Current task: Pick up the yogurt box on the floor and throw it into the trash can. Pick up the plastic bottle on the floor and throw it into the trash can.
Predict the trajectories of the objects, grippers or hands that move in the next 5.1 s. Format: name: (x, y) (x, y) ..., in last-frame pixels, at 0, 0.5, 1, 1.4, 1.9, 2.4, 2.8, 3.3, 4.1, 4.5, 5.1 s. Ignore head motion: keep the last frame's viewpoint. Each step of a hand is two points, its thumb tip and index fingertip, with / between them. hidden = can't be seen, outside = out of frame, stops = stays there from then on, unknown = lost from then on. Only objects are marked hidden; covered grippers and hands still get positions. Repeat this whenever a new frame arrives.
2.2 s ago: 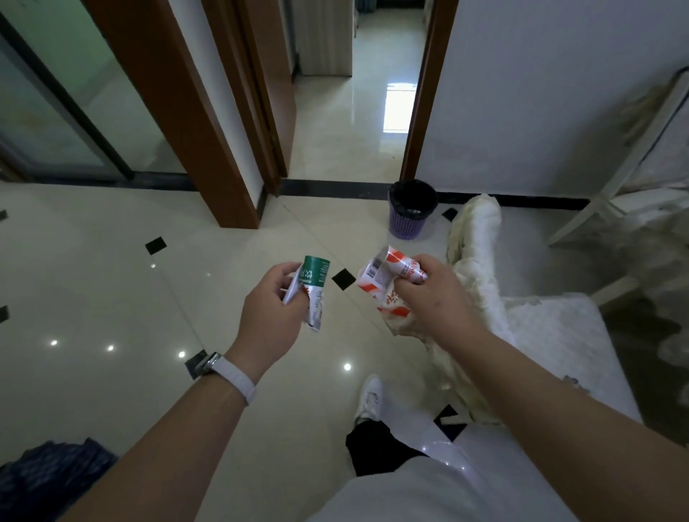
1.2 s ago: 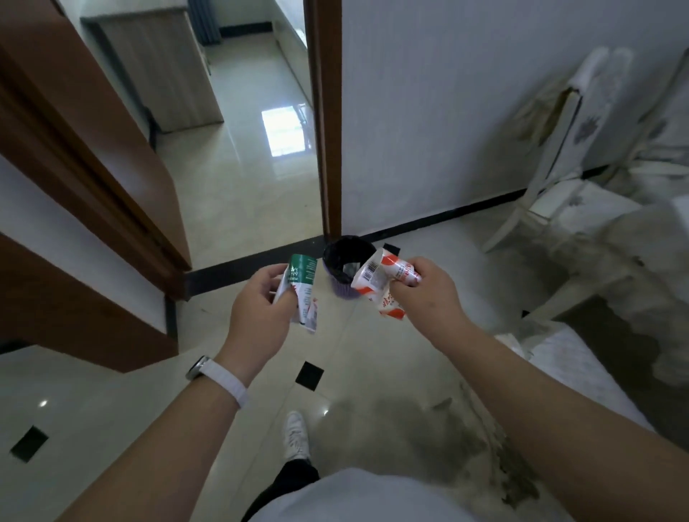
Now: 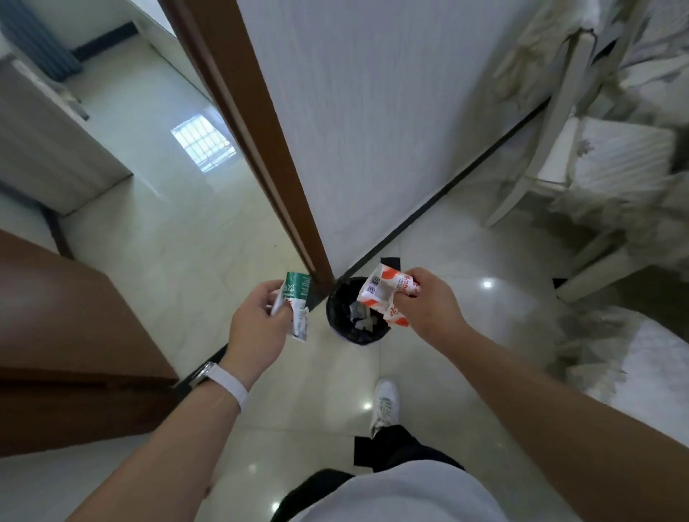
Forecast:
green and white yogurt box: (295, 302) (338, 274) (348, 308) (362, 298) hidden hidden hidden hidden hidden hidden hidden
orange and white yogurt box: (386, 293) (380, 266) (371, 303) (363, 308) hidden hidden hidden hidden hidden hidden hidden
left hand: (290, 299)/(289, 284) (334, 271)/(334, 263) (344, 307)/(346, 304) (350, 309)/(350, 302) (366, 276)/(369, 266) (390, 255)/(404, 236) (497, 333)/(531, 307) outside unknown
right hand: (399, 291)/(399, 284) (390, 268)/(390, 265) (378, 309)/(379, 306) (374, 316)/(382, 307) (381, 287)/(393, 280) (408, 276)/(437, 266) (527, 386)/(582, 381) outside unknown

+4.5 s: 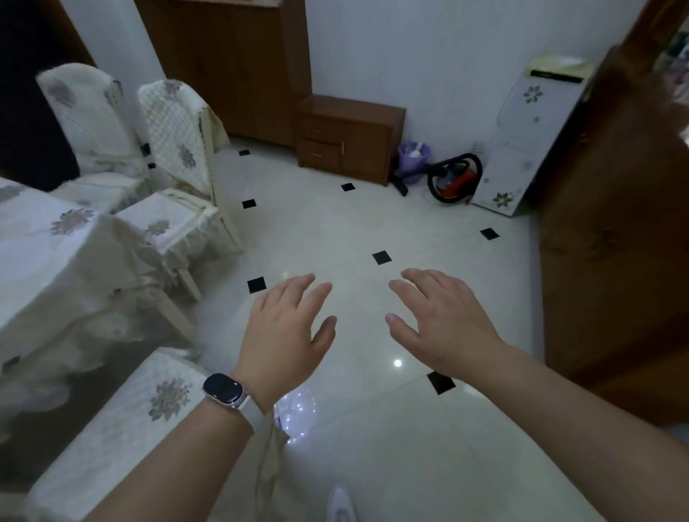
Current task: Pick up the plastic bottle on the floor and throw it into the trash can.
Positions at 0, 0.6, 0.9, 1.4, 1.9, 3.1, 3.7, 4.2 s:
left hand: (327, 319)/(321, 290) (346, 210)/(340, 194) (372, 157)/(363, 150) (336, 125)/(326, 120) (283, 93)/(278, 91) (268, 51)/(262, 51) (228, 43)/(223, 44) (205, 36)/(198, 37)
right hand: (395, 314)/(400, 291) (390, 202)/(394, 194) (407, 155)/(408, 153) (377, 116)/(377, 117) (320, 86)/(325, 88) (293, 44)/(292, 49) (250, 35)/(250, 38) (224, 27)/(223, 29)

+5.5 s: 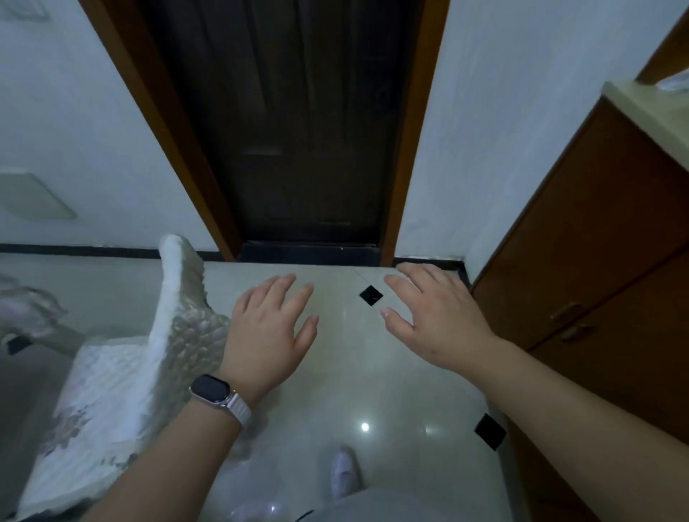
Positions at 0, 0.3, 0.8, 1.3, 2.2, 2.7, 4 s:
left hand: (310, 316)/(301, 290) (285, 254)/(278, 236) (285, 164)/(275, 157) (233, 120)/(219, 115) (47, 129)/(26, 127) outside outside
right hand: (388, 308)/(389, 280) (348, 239)/(352, 221) (321, 157)/(318, 147) (264, 105)/(258, 101) (76, 94)/(73, 95) (2, 98)/outside outside

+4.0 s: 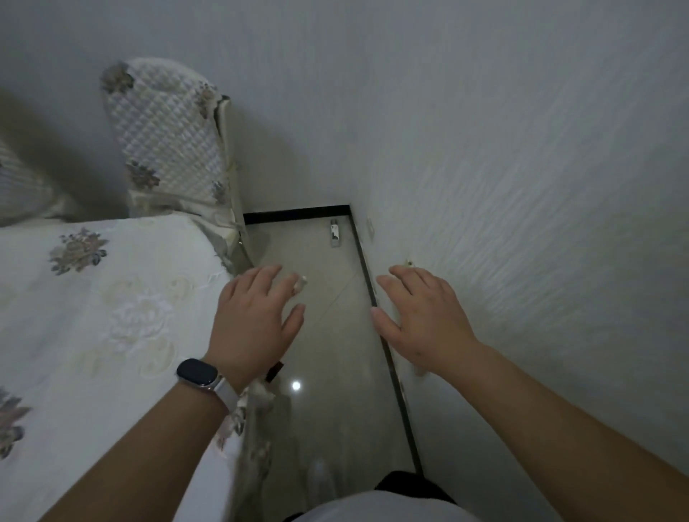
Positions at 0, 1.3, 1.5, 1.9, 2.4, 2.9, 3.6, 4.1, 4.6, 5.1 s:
clear water bottle with red and white label: (295, 286) (295, 286) (295, 286) (295, 286) (295, 286) (295, 283) (305, 267) (301, 230) (268, 163) (197, 119)
clear tea bottle with green neck band: (335, 232) (335, 232) (335, 232) (335, 232) (335, 232) (335, 232) (331, 229) (325, 206) (299, 146) (236, 94)
left hand: (296, 307)/(289, 283) (289, 183)/(282, 180) (286, 191)/(280, 188) (295, 227)/(288, 225) (306, 273)/(292, 270) (301, 280)/(293, 275) (311, 264)/(306, 257) (305, 226)/(297, 219) (273, 157)/(265, 148) (200, 106)/(181, 100)
right hand: (378, 310)/(384, 285) (322, 174)/(327, 174) (317, 180)/(322, 179) (322, 208)/(326, 204) (322, 229)/(325, 224) (325, 231)/(331, 224) (327, 235)/(336, 231) (323, 213)/(330, 208) (298, 155)/(305, 145) (239, 108)/(243, 95)

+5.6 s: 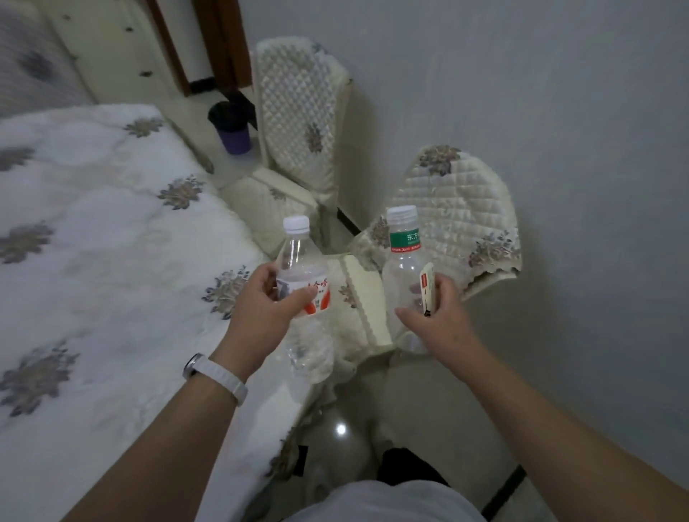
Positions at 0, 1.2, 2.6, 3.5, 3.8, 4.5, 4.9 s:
clear water bottle with red and white label: (305, 298) outside hidden hidden hidden hidden hidden
clear tea bottle with green neck band: (409, 282) outside hidden hidden hidden hidden hidden
left hand: (312, 290)/(297, 270) outside unknown
right hand: (396, 309)/(418, 280) outside unknown

